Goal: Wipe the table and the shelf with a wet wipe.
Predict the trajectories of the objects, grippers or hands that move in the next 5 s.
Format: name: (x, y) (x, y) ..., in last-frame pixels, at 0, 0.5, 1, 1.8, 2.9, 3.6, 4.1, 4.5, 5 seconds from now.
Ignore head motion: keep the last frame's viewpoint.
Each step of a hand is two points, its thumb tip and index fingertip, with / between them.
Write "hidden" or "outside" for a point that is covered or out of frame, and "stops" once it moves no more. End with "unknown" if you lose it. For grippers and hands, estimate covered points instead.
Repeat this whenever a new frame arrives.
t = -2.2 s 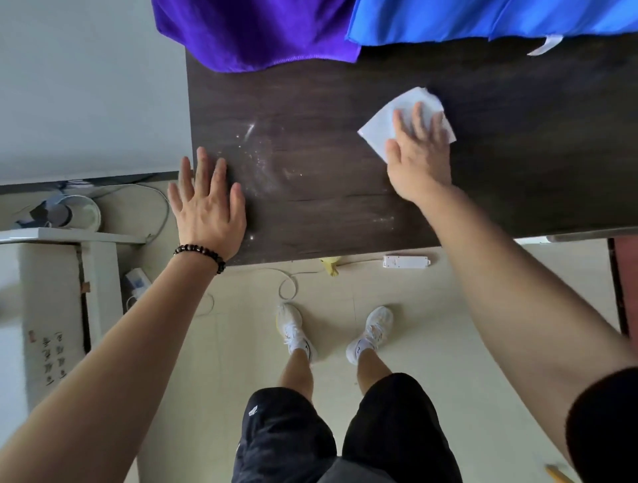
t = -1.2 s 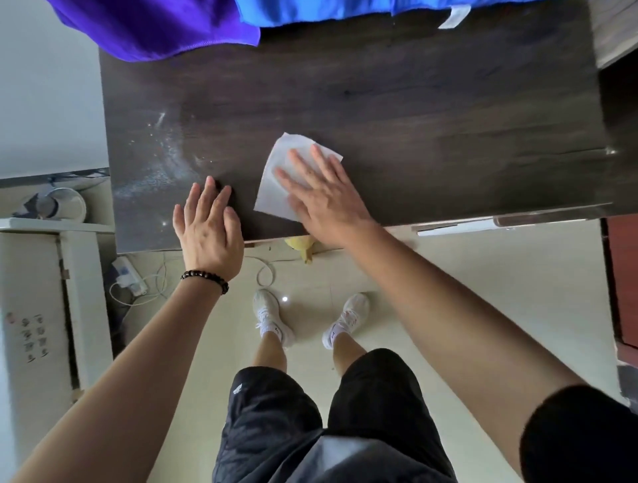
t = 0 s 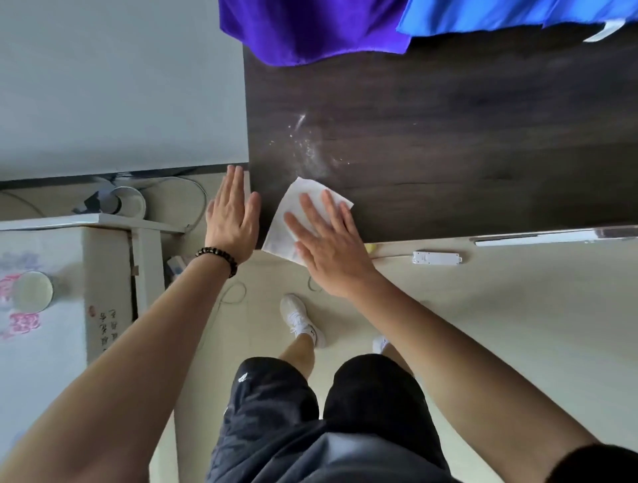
white wet wipe: (305, 221) (402, 159) (356, 145) (396, 84) (308, 208) (409, 184) (324, 149) (269, 83) (490, 122)
left hand: (253, 193)/(237, 169) (259, 172)/(247, 152) (244, 133)/(242, 98) (256, 125)/(257, 96) (218, 157)/(244, 112) (232, 168)/(245, 124) (271, 204)/(254, 166) stops
right hand: (301, 242)/(292, 213) (386, 170)/(394, 144) (349, 164)/(343, 137) (382, 95)/(387, 70) (309, 230)/(294, 201) (389, 208)/(399, 176) (309, 172)/(314, 138) (253, 100)/(258, 71) (471, 134)/(487, 110)

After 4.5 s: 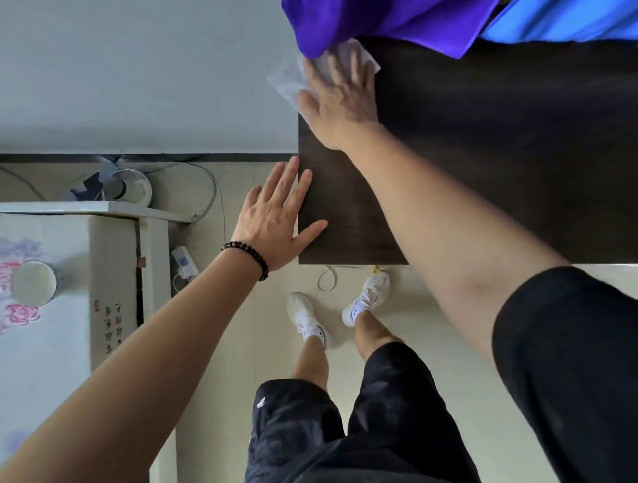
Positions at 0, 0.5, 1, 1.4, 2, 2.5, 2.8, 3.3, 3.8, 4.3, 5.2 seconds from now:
white wet wipe: (324, 78) (564, 142) (361, 219) outside outside outside outside outside outside outside outside
left hand: (321, 220)/(303, 171) (323, 219)/(304, 171) (318, 196)/(307, 170) (437, 244)/(434, 209) outside/(636, 221) outside outside outside outside outside outside
right hand: (306, 96)/(311, 62) (544, 154)/(559, 128) (354, 243)/(350, 209) (633, 231)/outside outside outside outside outside outside outside outside

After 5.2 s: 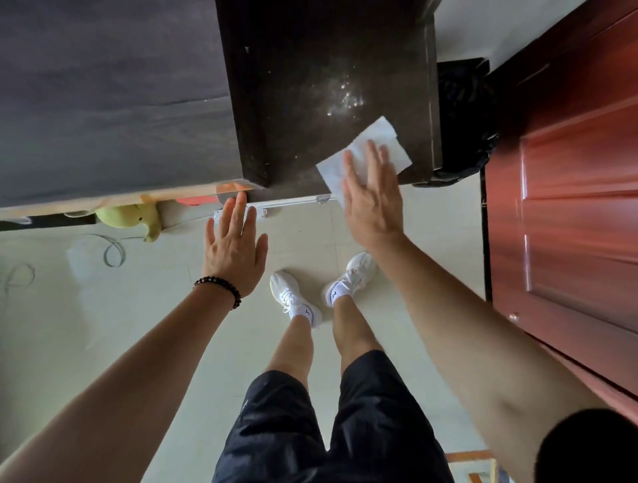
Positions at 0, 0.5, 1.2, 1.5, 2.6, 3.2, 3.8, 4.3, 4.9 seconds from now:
white wet wipe: (364, 162) (416, 154) (409, 153) (391, 85) (381, 49) (325, 28) (279, 60) (316, 141) (363, 145)
left hand: (262, 237)/(250, 212) (265, 235)/(257, 208) (298, 228)/(291, 197) (315, 204)/(302, 189) (326, 138)/(315, 100) (248, 93)/(207, 45) (247, 97)/(210, 47) (244, 99)/(210, 46) (258, 105)/(228, 54)
right hand: (350, 181)/(353, 155) (408, 171)/(414, 144) (400, 177)/(394, 150) (380, 115)/(370, 79) (372, 82)/(362, 50) (324, 63)/(305, 38) (290, 100)/(256, 66) (339, 153)/(292, 147) (390, 167)/(348, 152)

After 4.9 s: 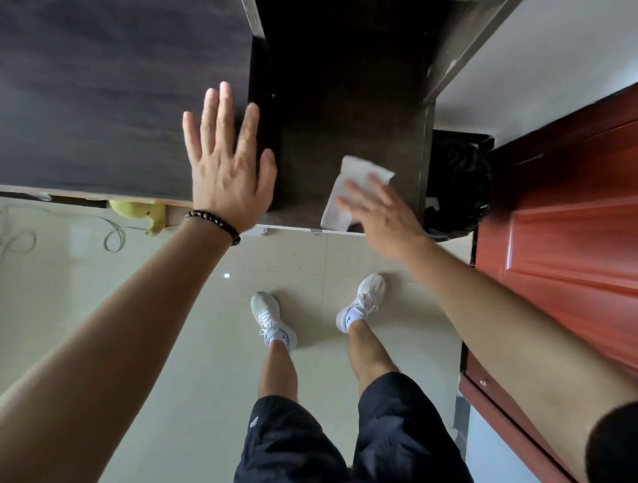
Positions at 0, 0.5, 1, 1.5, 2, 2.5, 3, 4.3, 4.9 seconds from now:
white wet wipe: (356, 193) (395, 166) (295, 100) (386, 178) (320, 176) (368, 215) (360, 214) (379, 157) outside
left hand: (264, 148)/(249, 105) (305, 218)/(299, 189) (302, 226)/(303, 191) (303, 228)/(303, 191) (244, 265)/(249, 241) (225, 262)/(222, 219) (255, 265)/(263, 226) (314, 204)/(314, 168) outside
right hand: (376, 217)/(342, 196) (403, 196)/(381, 169) (294, 132)/(278, 93) (394, 211)/(376, 177) (327, 206)/(303, 174) (376, 250)/(356, 214) (364, 243)/(350, 211) (392, 183)/(367, 157) outside

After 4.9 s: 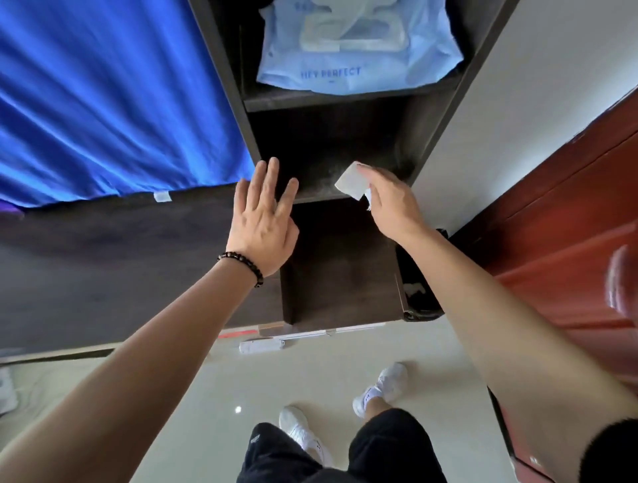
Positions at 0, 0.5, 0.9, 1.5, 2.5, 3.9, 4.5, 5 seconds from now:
white wet wipe: (357, 182) (365, 173) (328, 175) (313, 189) (367, 179) (365, 168) (359, 185) (308, 175)
left hand: (286, 222)/(289, 183) (278, 257)/(273, 233) (276, 264)/(273, 243) (274, 265)/(273, 241) (274, 268)/(274, 241) (276, 271)/(274, 241) (275, 282)/(272, 253) (276, 283)/(273, 251)
right hand: (374, 188)/(360, 165) (352, 192)/(355, 171) (330, 199)/(316, 171) (308, 207)/(300, 186) (346, 194)/(360, 170) (357, 174)/(381, 154) (360, 216)/(360, 176) (291, 196)/(294, 170)

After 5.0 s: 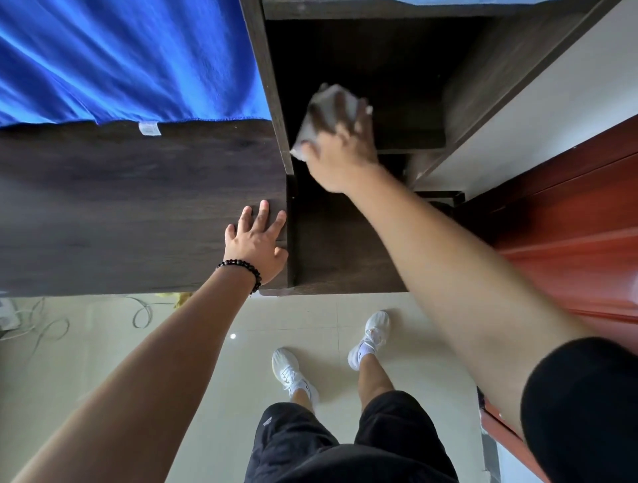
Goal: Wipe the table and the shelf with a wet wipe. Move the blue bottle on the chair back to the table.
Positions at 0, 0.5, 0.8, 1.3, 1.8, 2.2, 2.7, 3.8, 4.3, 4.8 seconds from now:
white wet wipe: (330, 119) (417, 165) (509, 239) (479, 241) (483, 255) hidden hidden hidden hidden hidden
left hand: (281, 245)/(280, 209) (298, 254)/(295, 218) (375, 267)/(382, 236) (413, 263)/(406, 239) (445, 256)/(445, 225) (589, 387)/(608, 341) outside outside outside outside
right hand: (307, 145)/(313, 110) (432, 199)/(421, 161) (511, 247)/(505, 243) (479, 248)/(477, 243) (518, 263)/(537, 249) outside outside outside outside outside

